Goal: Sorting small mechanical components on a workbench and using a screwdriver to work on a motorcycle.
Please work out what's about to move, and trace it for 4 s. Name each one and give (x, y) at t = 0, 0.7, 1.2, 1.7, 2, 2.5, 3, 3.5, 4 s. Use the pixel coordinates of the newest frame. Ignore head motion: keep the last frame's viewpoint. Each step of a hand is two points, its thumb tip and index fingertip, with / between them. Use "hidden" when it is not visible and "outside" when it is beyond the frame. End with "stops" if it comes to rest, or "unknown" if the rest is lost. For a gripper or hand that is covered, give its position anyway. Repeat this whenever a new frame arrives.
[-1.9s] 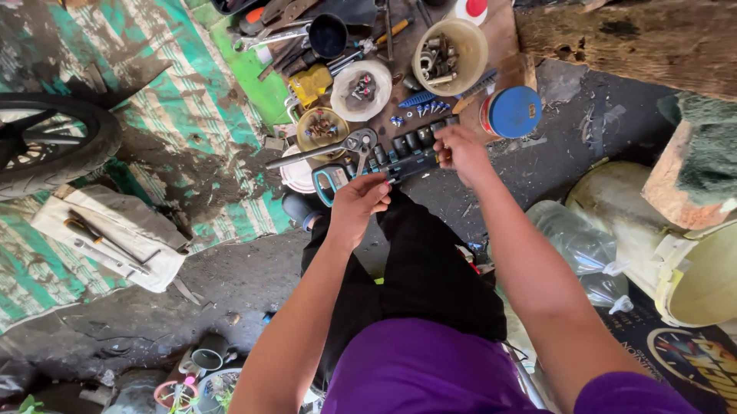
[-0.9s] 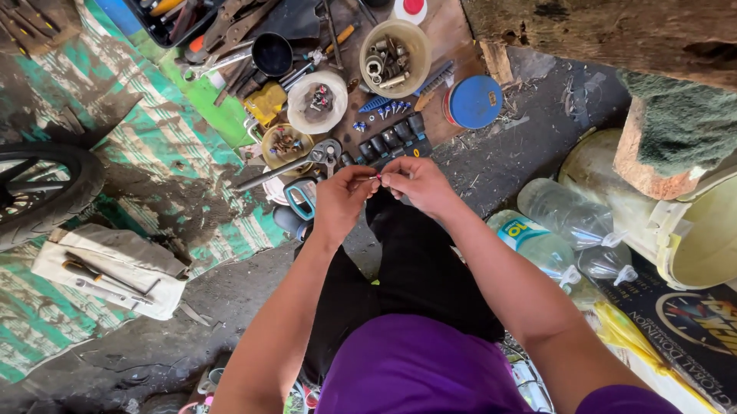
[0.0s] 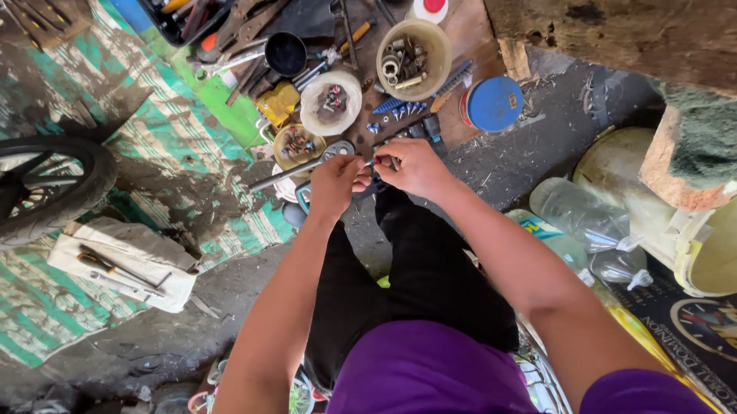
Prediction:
small silver bolt: hidden hidden hidden hidden hidden (379, 202) (377, 217) (383, 233) (384, 231)
red metal washer: hidden hidden hidden (431, 129) (415, 161) (386, 193) (381, 217) (379, 237) (380, 234)
left hand: (361, 161)/(364, 162) (367, 154)/(365, 147) (365, 146)/(367, 146) (393, 142)/(394, 131) (410, 158)/(417, 142) (383, 206)/(381, 184) (375, 229)/(375, 207) (376, 240)/(376, 219) (376, 239)/(374, 220)
right hand: (377, 163)/(372, 156) (398, 134)/(406, 134) (448, 126)/(438, 120) (434, 136)/(432, 109) (419, 160)/(417, 133) (393, 190)/(393, 173) (384, 219)/(390, 197) (402, 236)/(381, 225) (408, 235)/(382, 221)

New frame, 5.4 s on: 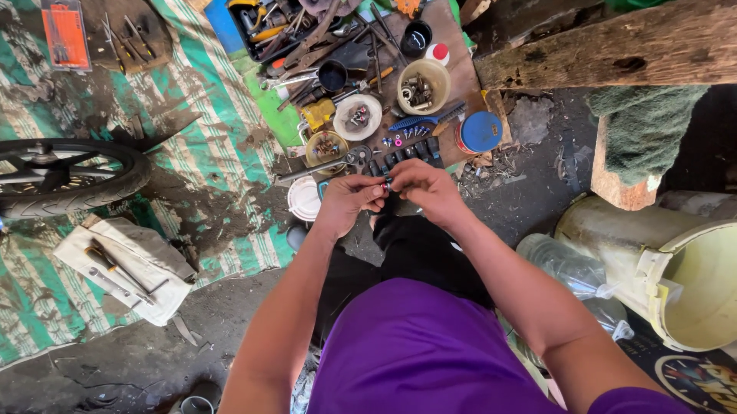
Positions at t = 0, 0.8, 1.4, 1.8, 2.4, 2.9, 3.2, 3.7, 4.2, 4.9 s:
small silver bolt: (388, 182) (380, 183) (384, 180) (385, 181) (385, 180) (388, 188) (388, 184) (388, 164) (388, 148) hidden
left hand: (384, 189)/(383, 179) (375, 187)/(375, 177) (378, 185)/(378, 174) (379, 185)/(379, 173) (378, 186)/(379, 175) (380, 190)/(380, 180) (384, 185)/(383, 178) (381, 172)/(382, 166) (388, 153)/(384, 146) (386, 161)/(389, 156)
right hand: (411, 194)/(392, 185) (400, 191)/(385, 178) (403, 186)/(389, 170) (401, 176)/(388, 171) (392, 188)/(385, 161) (391, 196)/(390, 181) (402, 181)/(400, 172) (400, 151)/(409, 149) (396, 150)/(396, 145) (395, 159)/(400, 152)

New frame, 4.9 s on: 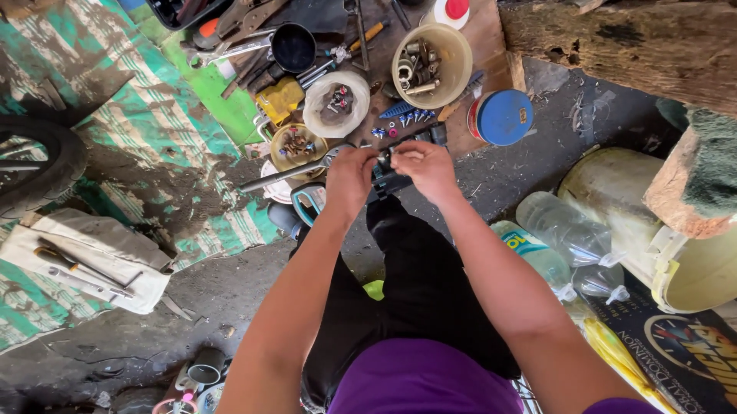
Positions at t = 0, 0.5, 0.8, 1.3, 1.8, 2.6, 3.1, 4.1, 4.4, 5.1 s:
blue metal washer: hidden hidden hidden hidden (422, 142) (416, 245) (399, 257) (391, 248) (397, 240) (407, 233)
left hand: (377, 159)/(380, 152) (363, 147)/(367, 145) (362, 147)/(365, 147) (368, 151)/(367, 145) (391, 184)/(396, 168) (407, 254)/(409, 232) (391, 259)/(393, 237) (385, 250)/(387, 230) (393, 243)/(393, 224) (402, 237)/(401, 217)
right hand: (390, 160)/(395, 148) (387, 136)/(390, 130) (390, 136)/(390, 132) (427, 125)/(440, 120) (423, 155)/(427, 136) (425, 246)/(428, 223) (440, 249)/(411, 243) (451, 221)/(411, 223) (453, 212)/(414, 216) (422, 227)/(415, 228)

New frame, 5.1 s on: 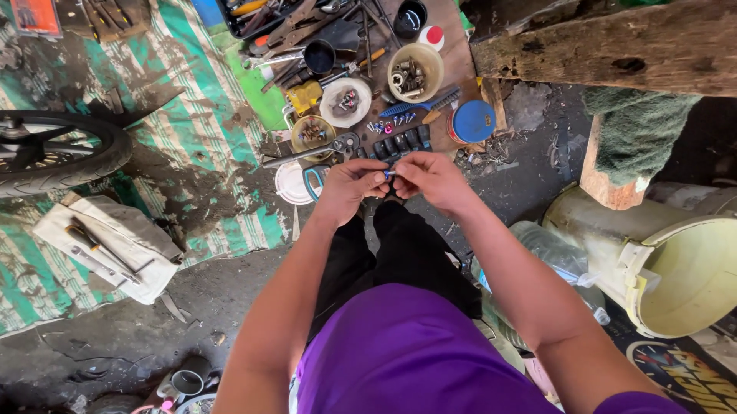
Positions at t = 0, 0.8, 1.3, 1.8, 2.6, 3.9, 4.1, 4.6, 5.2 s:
blue metal washer: (388, 174) (385, 182) (385, 192) (383, 191) (386, 194) (398, 173) (403, 162) (414, 138) (426, 112)
small silver bolt: (391, 174) (387, 180) (391, 191) (390, 189) (384, 193) (390, 174) (382, 159) (376, 159) (365, 165)
left hand: (384, 176)/(384, 164) (381, 183)/(383, 172) (382, 193)/(384, 181) (380, 193)/(383, 182) (382, 195)/(384, 185) (388, 173)/(390, 163) (377, 157)/(381, 153) (371, 155)/(374, 153) (360, 169)/(362, 164)
right hand: (398, 167)/(394, 170) (395, 176)/(390, 180) (392, 200)/(392, 184) (392, 196)/(393, 175) (393, 192)/(391, 186) (394, 181)/(397, 170) (416, 147)/(420, 142) (415, 126)/(430, 125) (387, 140)/(394, 135)

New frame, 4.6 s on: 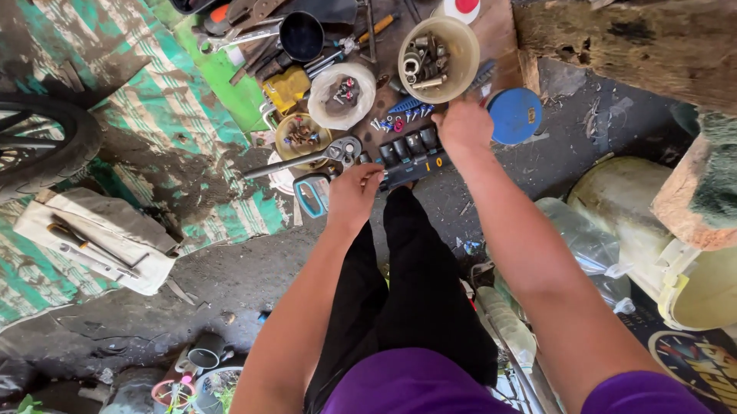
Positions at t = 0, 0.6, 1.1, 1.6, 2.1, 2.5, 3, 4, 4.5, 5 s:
red metal washer: hidden hidden hidden (396, 140) (410, 139) (404, 130) (405, 134) (406, 145) (395, 156) (383, 177)
blue metal washer: (435, 147) (449, 107) stops
small silver bolt: (383, 174) (370, 181) (368, 176) (366, 170) (373, 171) (369, 177) hidden hidden hidden hidden
small silver bolt: hidden hidden hidden hidden hidden hidden hidden hidden (388, 149) (379, 175)
left hand: (377, 171)/(380, 165) (364, 187)/(366, 179) (358, 181)/(362, 171) (355, 174)/(359, 165) (365, 175)/(369, 168) (364, 182)/(366, 172) (379, 149)/(378, 141) (369, 126)/(369, 125) (384, 146)/(382, 145) (372, 172)/(375, 171)
right hand: (432, 118)/(451, 115) (396, 134)/(405, 127) (402, 127)/(409, 119) (404, 139)/(397, 138) (416, 134)/(414, 133) (405, 129)/(409, 127) (411, 131)/(414, 128) (409, 143)/(407, 138) (401, 154)/(395, 149) (389, 175)/(382, 172)

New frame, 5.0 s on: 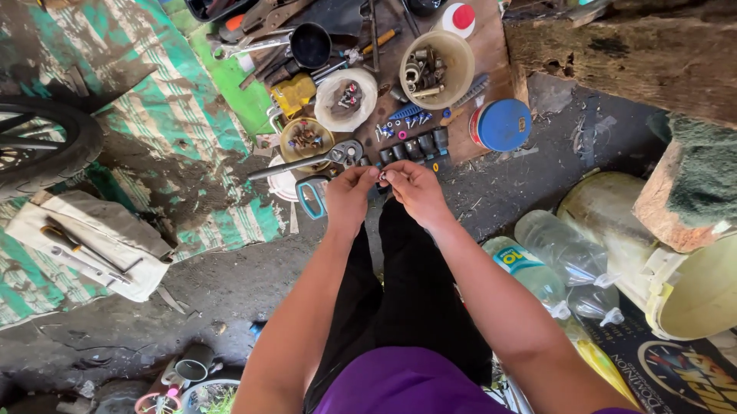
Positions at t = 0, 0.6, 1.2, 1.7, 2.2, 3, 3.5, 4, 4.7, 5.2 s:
red metal washer: (383, 176) (390, 196) (393, 204) (396, 197) (394, 194) (395, 194) (389, 199) (410, 174) hidden hidden
small silver bolt: (380, 174) (394, 193) (391, 202) (388, 199) (385, 200) (389, 198) (386, 199) (379, 191) hidden hidden
left hand: (373, 170)/(377, 170) (386, 198)/(386, 189) (387, 200)/(391, 192) (380, 202)/(381, 195) (378, 204)/(377, 196) (383, 202)/(384, 197) (382, 205)/(381, 197) (372, 199)/(374, 189) (366, 141)/(373, 142) (394, 140)/(391, 135)
right hand: (389, 174)/(382, 171) (398, 192)/(391, 186) (396, 205)/(394, 194) (392, 208)/(395, 186) (392, 203)/(394, 189) (393, 203)/(396, 186) (397, 201)/(390, 190) (408, 183)/(409, 168) (441, 131)/(443, 121) (450, 135)/(447, 124)

